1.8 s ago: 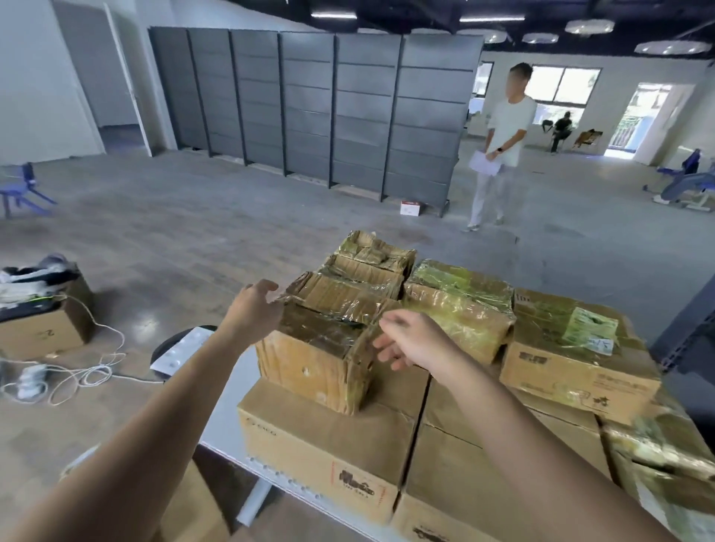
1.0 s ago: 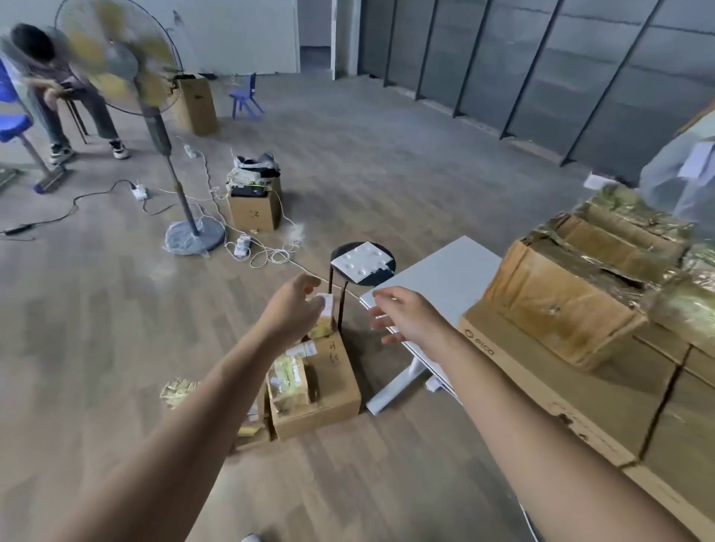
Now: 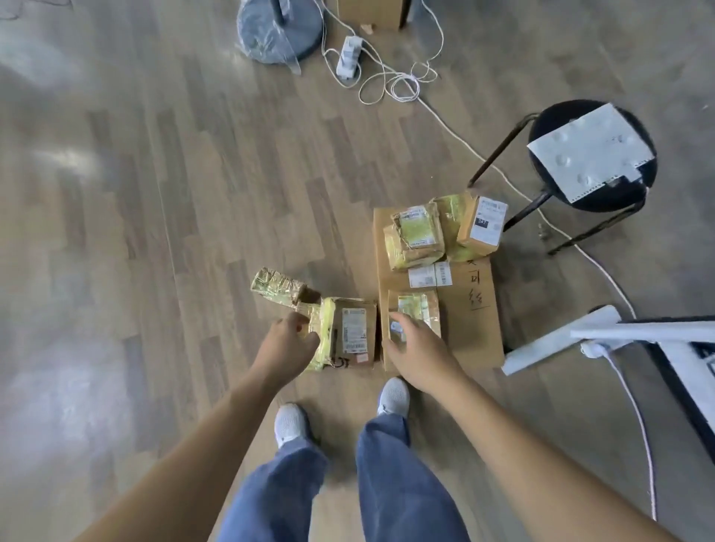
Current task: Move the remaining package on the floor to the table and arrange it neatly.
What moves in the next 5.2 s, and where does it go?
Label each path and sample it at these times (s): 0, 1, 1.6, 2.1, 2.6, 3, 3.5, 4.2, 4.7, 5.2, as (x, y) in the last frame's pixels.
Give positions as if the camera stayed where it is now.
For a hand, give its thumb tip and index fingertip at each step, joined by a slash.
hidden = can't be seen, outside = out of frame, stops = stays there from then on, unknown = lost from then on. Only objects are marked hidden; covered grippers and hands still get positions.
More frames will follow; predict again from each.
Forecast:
small cardboard box with white label and red sticker: (351, 332) (349, 354) (423, 353) outside hidden hidden hidden outside outside hidden
left hand: (315, 332)/(307, 319) (320, 340)/(305, 334) (333, 408)/(347, 371) unknown
right hand: (384, 335)/(390, 308) (350, 329)/(355, 309) (447, 430)/(485, 371) unknown

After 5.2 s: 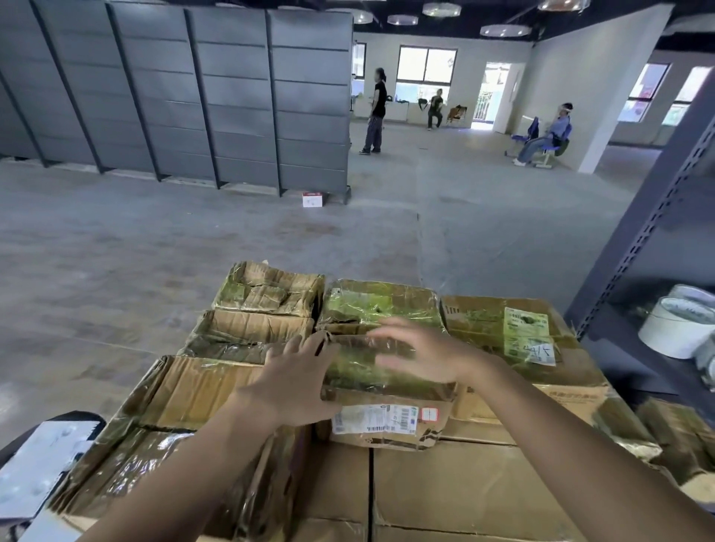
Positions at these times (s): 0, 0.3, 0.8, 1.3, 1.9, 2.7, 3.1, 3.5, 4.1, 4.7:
small cardboard box with white label and red sticker: (385, 389) (385, 386) (385, 388) (381, 394) (421, 451) outside outside (651, 370) (630, 356) (632, 358)
left hand: (341, 404)/(342, 341) (342, 394)/(348, 343) (351, 392)/(347, 343) (360, 413)/(367, 351) (389, 455)/(393, 381) outside (617, 403)/(610, 359) (588, 390)/(593, 358) (605, 388)/(588, 352) (606, 387)/(599, 344)
right hand: (372, 361)/(364, 331) (432, 334)/(425, 342) (449, 339)/(436, 335) (430, 363)/(424, 352) (464, 411)/(457, 376) outside outside (656, 338)/(657, 350) (634, 328)/(633, 346) (641, 325)/(638, 339)

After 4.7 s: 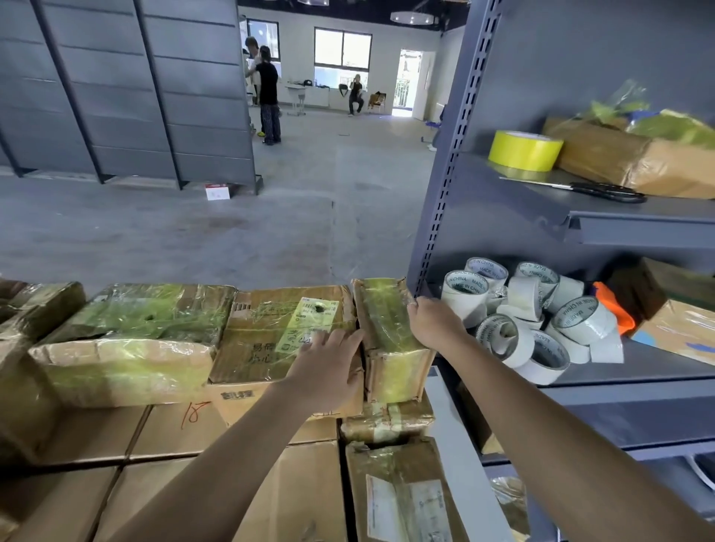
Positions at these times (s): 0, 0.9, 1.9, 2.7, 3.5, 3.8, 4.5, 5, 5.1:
small cardboard box with white label and red sticker: (391, 338) (406, 335) stops
left hand: (359, 371)/(364, 327) (199, 385)/(206, 354) unknown
right hand: (413, 301)/(419, 315) (237, 347)/(242, 328) unknown

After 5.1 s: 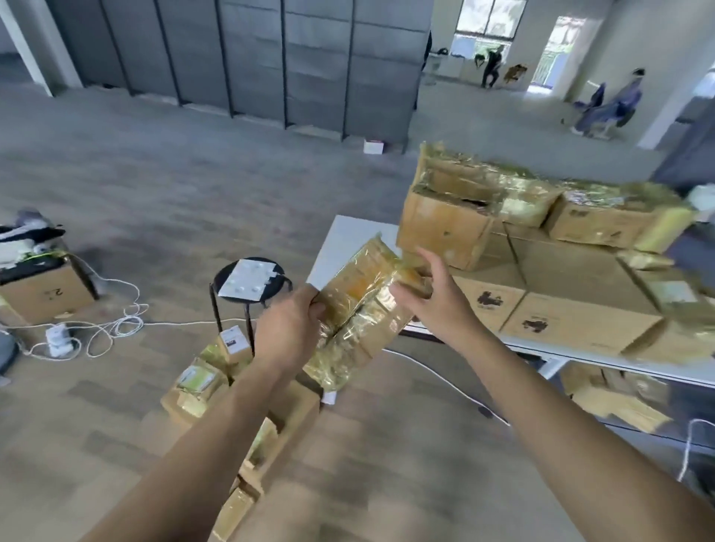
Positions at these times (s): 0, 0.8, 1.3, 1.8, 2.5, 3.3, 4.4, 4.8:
yellow-taped parcel with torn label: (357, 313) (548, 281) (561, 225) (574, 210) (550, 214) (534, 212) (529, 209) (538, 207)
left hand: (312, 300)/(314, 304) (515, 239)/(517, 249) (526, 187)/(525, 198) (520, 178)/(522, 180) (516, 173)/(512, 177) (517, 198)/(508, 189) (506, 185)/(497, 186) (504, 182)/(497, 178)
right hand: (391, 286)/(409, 249) (597, 300)/(599, 267) (613, 204)/(618, 205) (622, 186)/(606, 204) (586, 195)/(577, 212) (564, 208)/(563, 221) (554, 224)/(554, 203) (567, 194)/(562, 186)

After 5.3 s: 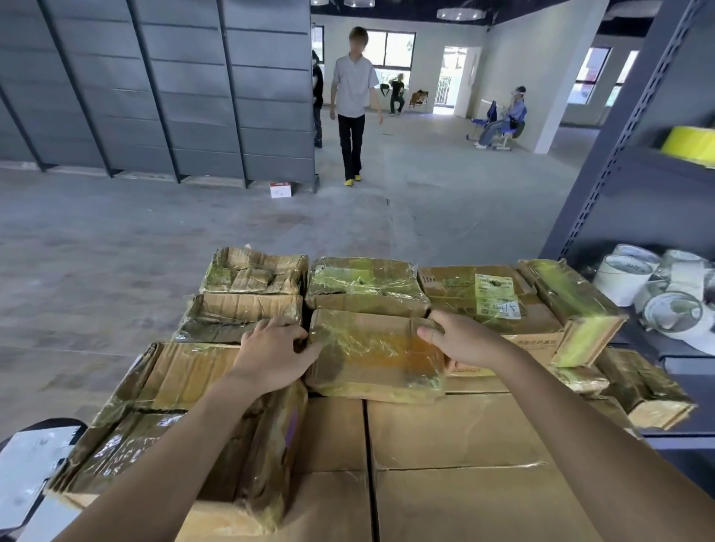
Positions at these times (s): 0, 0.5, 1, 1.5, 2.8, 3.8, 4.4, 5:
yellow-taped parcel with torn label: (375, 355) (390, 354) (386, 317) (386, 330) (368, 345) (384, 345) stops
large worn cardboard box with brown tape: (181, 434) (181, 434) (181, 434) (181, 434) (181, 434) (205, 439) (225, 433) (189, 464)
left hand: (322, 338)/(311, 336) (304, 303)/(298, 339) (305, 243)/(313, 285) (330, 338)/(336, 270) (313, 339)/(313, 323) (165, 374)/(143, 361) (176, 371)/(161, 367) (16, 509)/(6, 494)
right hand: (417, 328)/(424, 330) (454, 334)/(461, 347) (474, 296)/(458, 305) (447, 322)/(450, 266) (407, 357)/(404, 313) (303, 381)/(322, 399) (322, 366)/(324, 383) (201, 413)/(190, 408)

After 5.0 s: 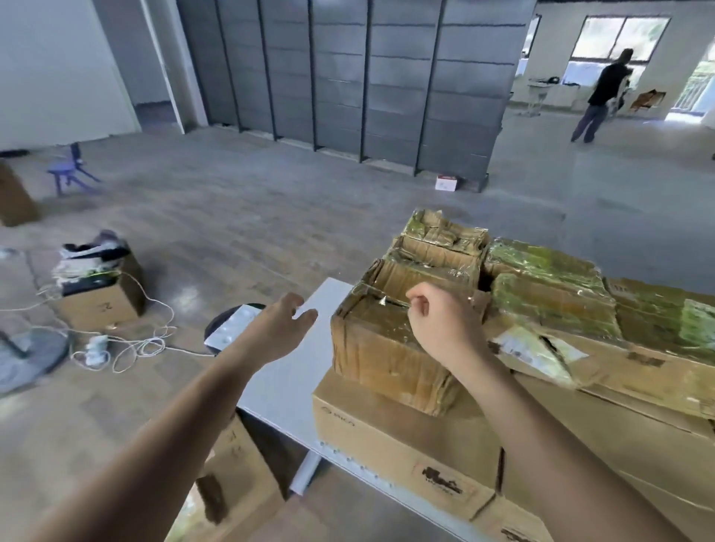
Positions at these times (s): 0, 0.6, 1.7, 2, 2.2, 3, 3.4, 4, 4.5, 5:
taped parcel with small blue sticker: (192, 514) (192, 514) (192, 519) (169, 498) (141, 461) (262, 335) (392, 419) (600, 515) (588, 434) (525, 373)
left hand: (314, 309)/(303, 303) (71, 372)/(72, 369) (156, 534)/(156, 532) (125, 507)/(126, 505) (83, 473)/(88, 467) (173, 337)/(180, 331) (334, 374)/(350, 364) (565, 426)/(574, 419) (575, 402)/(585, 382) (487, 347)/(489, 335)
right hand: (418, 297)/(407, 294) (139, 362)/(137, 359) (183, 501)/(191, 501) (159, 470)/(168, 468) (126, 427)/(129, 443) (295, 307)/(292, 319) (465, 384)/(451, 388) (701, 457)/(697, 452) (707, 443)/outside (595, 394)/(612, 387)

